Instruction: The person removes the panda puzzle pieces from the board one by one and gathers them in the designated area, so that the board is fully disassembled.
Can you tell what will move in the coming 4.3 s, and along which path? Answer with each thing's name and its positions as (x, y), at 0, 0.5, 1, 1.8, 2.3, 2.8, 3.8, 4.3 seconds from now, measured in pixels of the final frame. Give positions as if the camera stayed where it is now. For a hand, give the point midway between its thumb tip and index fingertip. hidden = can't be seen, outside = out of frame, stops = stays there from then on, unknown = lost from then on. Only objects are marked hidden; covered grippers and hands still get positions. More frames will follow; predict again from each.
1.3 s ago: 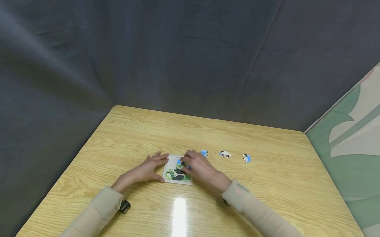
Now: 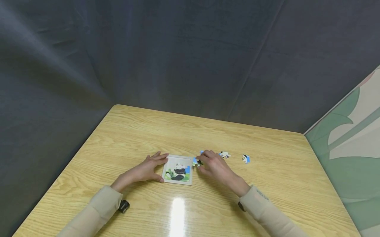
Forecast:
blue and green bamboo puzzle piece: (197, 162) (200, 164) (201, 166) (202, 169) (203, 170) (204, 170) (203, 171) hidden
right hand: (202, 163) (204, 165) (205, 167) (206, 171) (207, 172) (207, 173) (206, 168) unknown

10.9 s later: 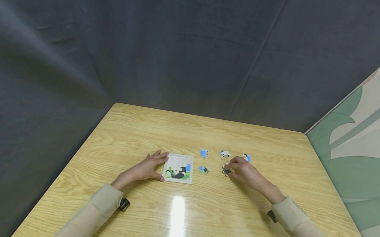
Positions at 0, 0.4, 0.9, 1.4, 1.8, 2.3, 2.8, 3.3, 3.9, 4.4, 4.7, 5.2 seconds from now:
right hand: (231, 172) (231, 173) (231, 173) (231, 173) (231, 174) (229, 168) (207, 167) (191, 169) stops

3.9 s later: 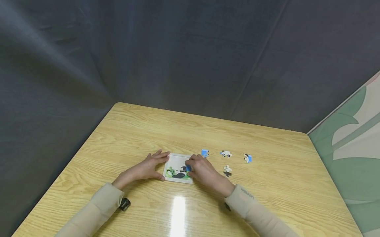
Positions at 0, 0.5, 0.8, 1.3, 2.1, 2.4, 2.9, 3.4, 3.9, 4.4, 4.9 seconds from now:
blue, black and white panda shoulder puzzle piece: (186, 169) (186, 167) (186, 168) (186, 168) (195, 164) (202, 162) (213, 162) (226, 162) (237, 165) (243, 168) (249, 172)
right hand: (190, 169) (190, 170) (190, 169) (190, 168) (199, 165) (206, 164) (217, 163) (230, 163) (243, 166) (249, 169) (254, 173)

